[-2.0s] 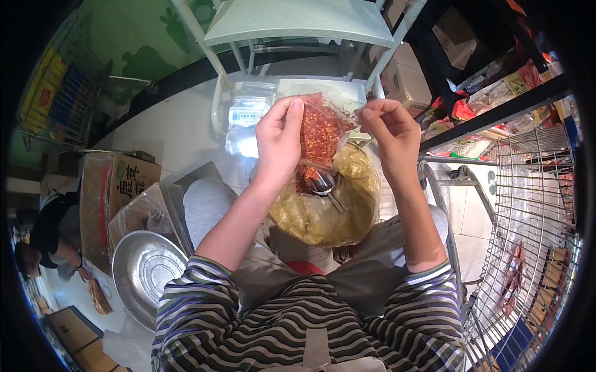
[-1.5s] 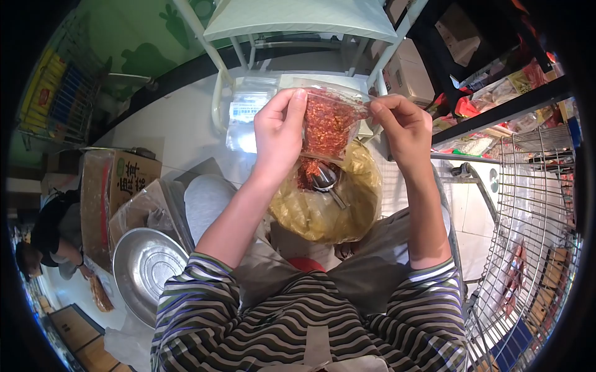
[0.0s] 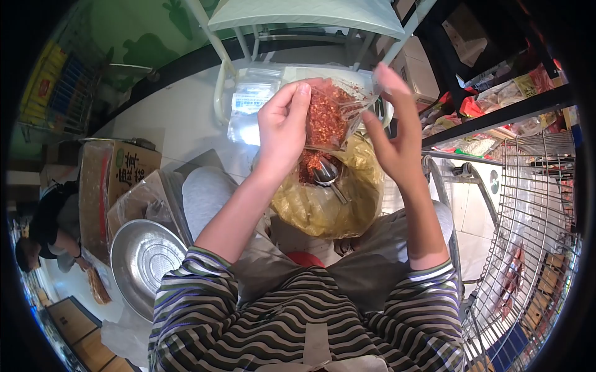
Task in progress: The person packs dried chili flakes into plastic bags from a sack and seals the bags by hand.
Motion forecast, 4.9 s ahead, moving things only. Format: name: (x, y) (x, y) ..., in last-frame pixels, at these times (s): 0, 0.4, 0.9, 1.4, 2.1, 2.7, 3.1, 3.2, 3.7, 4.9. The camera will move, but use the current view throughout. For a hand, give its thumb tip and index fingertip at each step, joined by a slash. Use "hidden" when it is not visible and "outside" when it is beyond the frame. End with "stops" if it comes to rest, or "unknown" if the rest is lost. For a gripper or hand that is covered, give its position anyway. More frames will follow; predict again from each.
clear zip bag of chili flakes: (330, 116) (329, 113) (340, 118) (343, 119) (337, 133) (341, 133) (340, 136) (341, 136) (351, 142) (354, 140)
left hand: (308, 87)/(322, 85) (313, 91)/(326, 86) (330, 107)/(338, 100) (331, 109)/(338, 102) (332, 111)/(345, 109) (333, 111)/(346, 108) (333, 110)/(348, 110) (333, 110)/(349, 111) (343, 127)/(352, 122) (346, 131)/(353, 122)
right hand: (369, 113)/(379, 77) (365, 120)/(373, 85) (359, 128)/(371, 111) (359, 126)/(371, 113) (354, 138)/(358, 115) (358, 136)/(363, 113) (357, 140)/(363, 119) (359, 140)/(365, 121) (383, 119)/(370, 128) (382, 121)/(360, 129)

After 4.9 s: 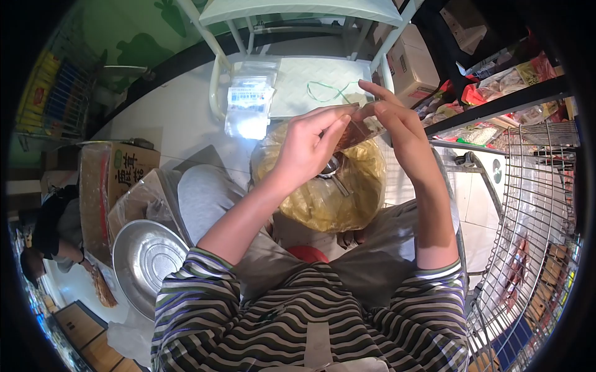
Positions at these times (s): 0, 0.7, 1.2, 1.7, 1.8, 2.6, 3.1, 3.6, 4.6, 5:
clear zip bag of chili flakes: (354, 129) (353, 126) (353, 129) (351, 131) (352, 129) (351, 130) (350, 129) (349, 129) (345, 129) (332, 128)
left hand: (345, 120)/(352, 111) (344, 119)/(350, 108) (342, 117)/(351, 107) (343, 118)/(350, 108) (343, 117)/(349, 108) (344, 118)/(349, 108) (343, 116)/(349, 106) (341, 115)/(347, 106) (339, 112)/(346, 107) (303, 87)/(322, 87)
right hand: (382, 109)/(360, 117) (379, 107)/(365, 119) (382, 103)/(367, 120) (381, 101)/(365, 120) (382, 101)/(366, 121) (377, 105)/(363, 121) (378, 104)/(362, 118) (382, 101)/(370, 117) (381, 104)/(366, 116) (396, 97)/(381, 101)

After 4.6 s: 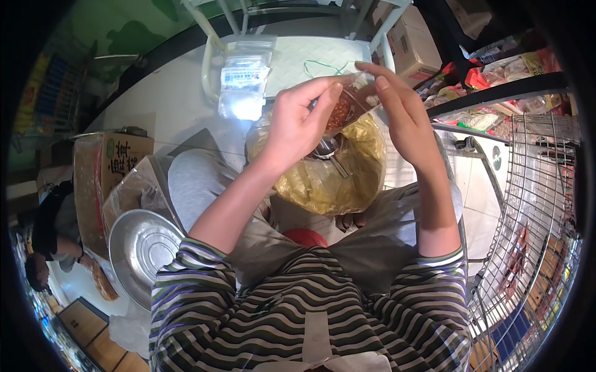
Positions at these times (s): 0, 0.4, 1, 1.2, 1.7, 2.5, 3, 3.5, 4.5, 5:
clear zip bag of chili flakes: (347, 105) (332, 104) (344, 93) (363, 94) (356, 79) (345, 87) (320, 75) (337, 88) (350, 112) (343, 107)
left hand: (340, 87)/(347, 82) (301, 60)/(321, 61) (359, 137)/(348, 67) (362, 158)/(363, 88) (341, 119)/(326, 94) (335, 111)/(321, 90) (330, 98)/(319, 78) (352, 121)/(345, 99) (351, 100)/(345, 69) (328, 74)/(341, 74)
right hand: (386, 78)/(369, 92) (403, 72)/(387, 76) (408, 91)/(398, 90) (424, 79)/(415, 81) (413, 69)/(406, 42) (421, 82)/(415, 64) (427, 75)/(416, 79) (411, 82)/(395, 41) (390, 93)/(383, 92) (390, 87)/(381, 89)

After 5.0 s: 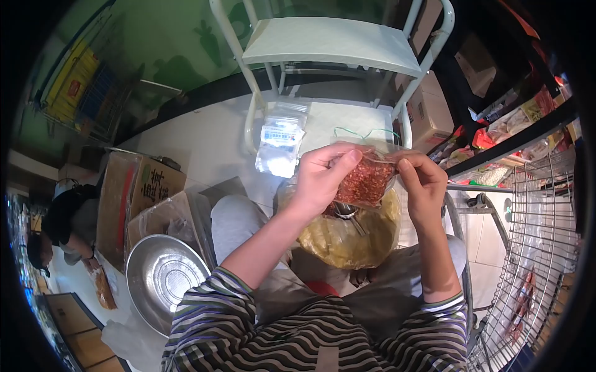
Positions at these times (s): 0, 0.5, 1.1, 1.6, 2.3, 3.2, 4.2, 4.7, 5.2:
clear zip bag of chili flakes: (366, 179) (357, 192) (365, 201) (356, 204) (358, 211) (357, 215) (359, 202) (356, 202) (373, 194)
left hand: (357, 153)/(366, 152) (359, 164)/(366, 165) (366, 183)/(367, 178) (366, 179)/(365, 174) (366, 185)/(367, 180) (367, 190)/(366, 188) (364, 185)/(359, 176) (370, 194)/(361, 164) (379, 209)/(382, 184)
right hand: (401, 163)/(395, 164) (379, 179)/(379, 173) (399, 169)/(399, 173) (385, 176)/(385, 177) (387, 178)/(390, 186) (382, 183)/(387, 190) (399, 183)/(399, 178) (398, 175)/(394, 173) (405, 171)/(402, 180)

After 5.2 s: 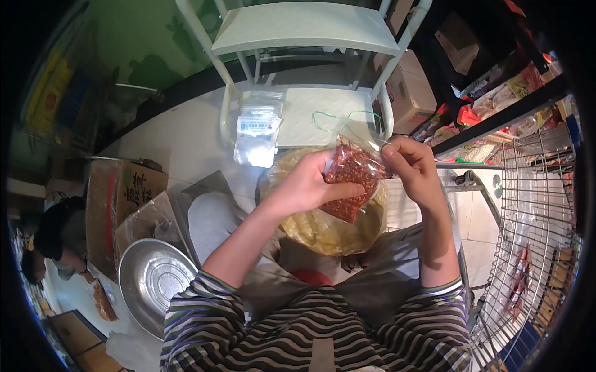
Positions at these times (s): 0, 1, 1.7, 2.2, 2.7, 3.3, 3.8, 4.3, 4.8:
clear zip bag of chili flakes: (353, 179) (335, 232) (328, 229) (324, 227) (326, 233) stops
left hand: (361, 193)/(363, 167) (334, 211)/(335, 209) (326, 210)/(326, 207) (326, 209)/(321, 208) (331, 216)/(325, 214) (331, 216)/(327, 213) (335, 218)/(334, 214) stops
right hand: (386, 152)/(384, 161) (342, 202)/(344, 208) (341, 194)/(340, 199) (345, 198)/(343, 202) (349, 190)/(343, 196) (352, 183)/(344, 185) (359, 185)/(349, 181) (365, 185)/(353, 184) (369, 183)/(364, 179)

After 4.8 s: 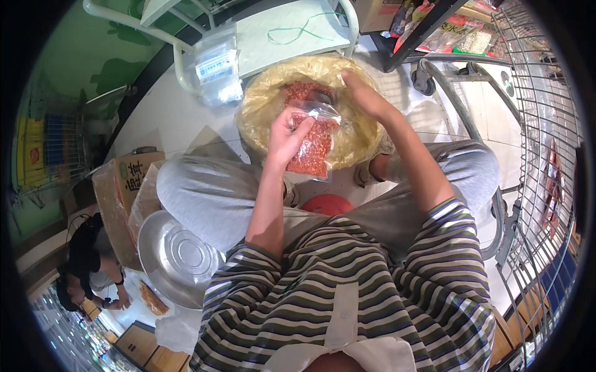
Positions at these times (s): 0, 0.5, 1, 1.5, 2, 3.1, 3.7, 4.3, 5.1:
clear zip bag of chili flakes: (313, 144) (311, 144) (309, 144) (312, 144) (309, 146) (305, 145) (303, 135) (312, 137) (304, 128)
left hand: (311, 121)/(309, 118) (309, 120)/(306, 116) (307, 119)/(306, 116) (308, 119)/(306, 116) (310, 122)/(306, 117) (282, 113)/(292, 124) (266, 111)/(277, 108) (285, 114)/(300, 111) (278, 123)/(276, 118)
right hand: (342, 75)/(340, 75) (346, 71)/(337, 77) (333, 80)/(324, 89) (333, 83)/(324, 87) (336, 76)/(327, 82) (313, 115)/(317, 117) (291, 89)/(292, 96) (302, 101)/(301, 107) (293, 96)/(292, 100)

